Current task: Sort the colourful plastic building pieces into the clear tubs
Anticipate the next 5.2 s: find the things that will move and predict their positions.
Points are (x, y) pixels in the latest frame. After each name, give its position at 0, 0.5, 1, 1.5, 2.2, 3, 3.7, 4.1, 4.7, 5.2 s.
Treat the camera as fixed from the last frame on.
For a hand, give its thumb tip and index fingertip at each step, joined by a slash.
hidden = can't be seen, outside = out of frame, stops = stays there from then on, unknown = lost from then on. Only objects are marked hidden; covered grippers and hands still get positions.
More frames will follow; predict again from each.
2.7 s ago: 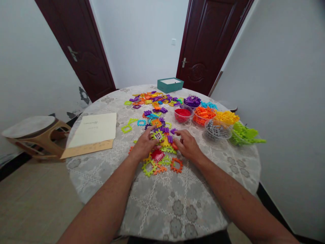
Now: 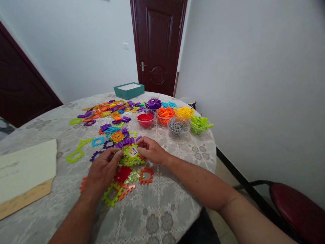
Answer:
green square piece with sticker: (132, 152) (131, 154) (131, 154) (209, 115) hidden hidden hidden hidden hidden hidden
lime green square piece: (134, 162) (134, 162) (134, 162) (134, 162) (134, 162) (132, 163) (140, 150) (137, 148) (129, 151) (136, 153)
left hand: (122, 152)/(121, 153) (132, 155)/(130, 147) (134, 158)/(133, 147) (121, 152)/(118, 147) (116, 152)/(115, 149) (124, 166)/(126, 158) (121, 159)/(121, 147) (120, 156)/(119, 147) (128, 155)/(125, 144) (133, 158)/(130, 147)
right hand: (136, 151)/(137, 146) (134, 151)/(134, 147) (133, 156)/(134, 153) (209, 118)/(210, 112) (213, 120)/(207, 117) (139, 166)/(137, 161) (146, 149)/(146, 154) (142, 148)/(139, 151) (133, 160)/(132, 156) (142, 155)/(140, 149)

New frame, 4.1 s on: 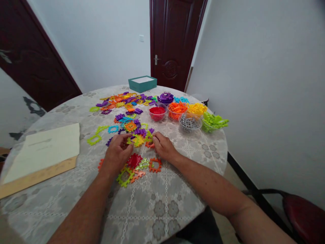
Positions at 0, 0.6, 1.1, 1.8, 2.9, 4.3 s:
lime green square piece: (149, 138) (142, 140) (150, 142) (214, 118) hidden hidden
clear tub of grey pieces: (190, 123) (190, 123) (190, 123) (190, 123) (190, 123) (177, 123)
left hand: (134, 143)/(132, 135) (141, 143)/(138, 133) (146, 146)/(143, 136) (143, 146)/(141, 142) stops
right hand: (153, 138)/(151, 141) (145, 149)/(145, 145) (154, 145)/(152, 139) (219, 119)/(219, 116) (224, 113)/(223, 114) (188, 132)/(186, 128)

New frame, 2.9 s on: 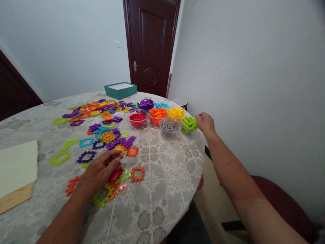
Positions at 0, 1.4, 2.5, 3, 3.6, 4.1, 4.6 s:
clear tub of green pieces: (189, 125) (189, 125) (180, 129) stops
clear tub of grey pieces: (170, 127) (157, 129) (158, 129) stops
left hand: (123, 158)/(122, 153) (122, 159)/(122, 154) (124, 160)/(124, 156) (118, 158)/(119, 153) (111, 157)/(114, 153) stops
right hand: (198, 116)/(198, 117) (169, 136)/(167, 132) (191, 127)/(188, 128) (194, 126)/(188, 126) (165, 138)/(164, 134) (163, 139)/(164, 136) (175, 139)/(174, 139)

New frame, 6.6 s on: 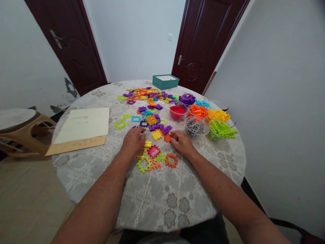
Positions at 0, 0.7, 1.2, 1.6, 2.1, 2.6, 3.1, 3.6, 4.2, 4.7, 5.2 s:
red square piece: (153, 151) (155, 149) (158, 148) (162, 134) (162, 134) (166, 133) (167, 136) (165, 137) (165, 134) (183, 109) hidden
solid orange square piece: (168, 138) (172, 138) (171, 139) (174, 134) (170, 136) (168, 136) (170, 140) (168, 141) (166, 143) (142, 129) (127, 128)
left hand: (143, 135)/(145, 131) (157, 153)/(158, 142) (161, 148)/(163, 146) (161, 131)/(159, 130) (163, 134)/(163, 129) (165, 132)/(165, 129) (173, 144)/(166, 124) (168, 142)/(165, 124) (166, 140)/(160, 125) (140, 127)/(139, 122) (123, 126)/(123, 122)
right hand: (172, 140)/(169, 134) (172, 140)/(170, 134) (171, 140)/(171, 140) (172, 136)/(171, 136) (174, 140)/(167, 128) (172, 140)/(166, 129) (172, 142)/(167, 129) (170, 146)/(164, 132) (168, 139)/(167, 131) (187, 113)/(188, 109) (173, 142)/(171, 137)

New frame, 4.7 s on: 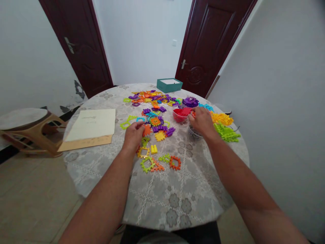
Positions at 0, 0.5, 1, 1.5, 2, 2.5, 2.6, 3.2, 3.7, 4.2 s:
solid orange square piece: (147, 129) (132, 128) (133, 130) (133, 131) (133, 132) (133, 131) (134, 130) (142, 130) (145, 131) (148, 127)
orange square frame piece: (175, 163) (175, 163) (173, 152) (165, 143) (167, 144) stops
orange lattice square piece: (133, 147) (133, 147) (133, 147) (133, 147) (133, 147) (133, 148) (136, 148) (154, 131) (149, 130) (151, 129)
left hand: (144, 127)/(144, 123) (129, 126)/(128, 122) (130, 128)/(131, 124) (130, 129)/(132, 125) (130, 129)/(132, 125) (131, 128)/(132, 125) (131, 127)/(132, 124) (141, 127)/(142, 123) (147, 129)/(147, 124) (149, 129)/(147, 121)
right hand: (190, 116)/(191, 111) (177, 143)/(174, 138) (172, 156)/(168, 147) (163, 148)/(161, 137) (152, 152)/(150, 145) (135, 153)/(136, 152) (137, 153)/(138, 151) (160, 128)/(157, 131) (159, 129)/(156, 128) (158, 133)/(155, 131)

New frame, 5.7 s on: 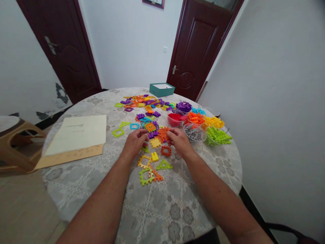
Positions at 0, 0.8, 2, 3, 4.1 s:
solid orange square piece: (163, 134) (158, 138) (206, 116) (194, 118) (197, 109)
orange lattice square piece: (164, 136) (158, 140) (206, 118) (193, 119) hidden
left hand: (150, 135)/(149, 133) (159, 142)/(157, 139) (151, 135)/(149, 135) stops
right hand: (167, 133)/(165, 132) (161, 140)/(161, 138) (208, 117)/(209, 112) (199, 118)/(197, 116) (200, 110)/(199, 107)

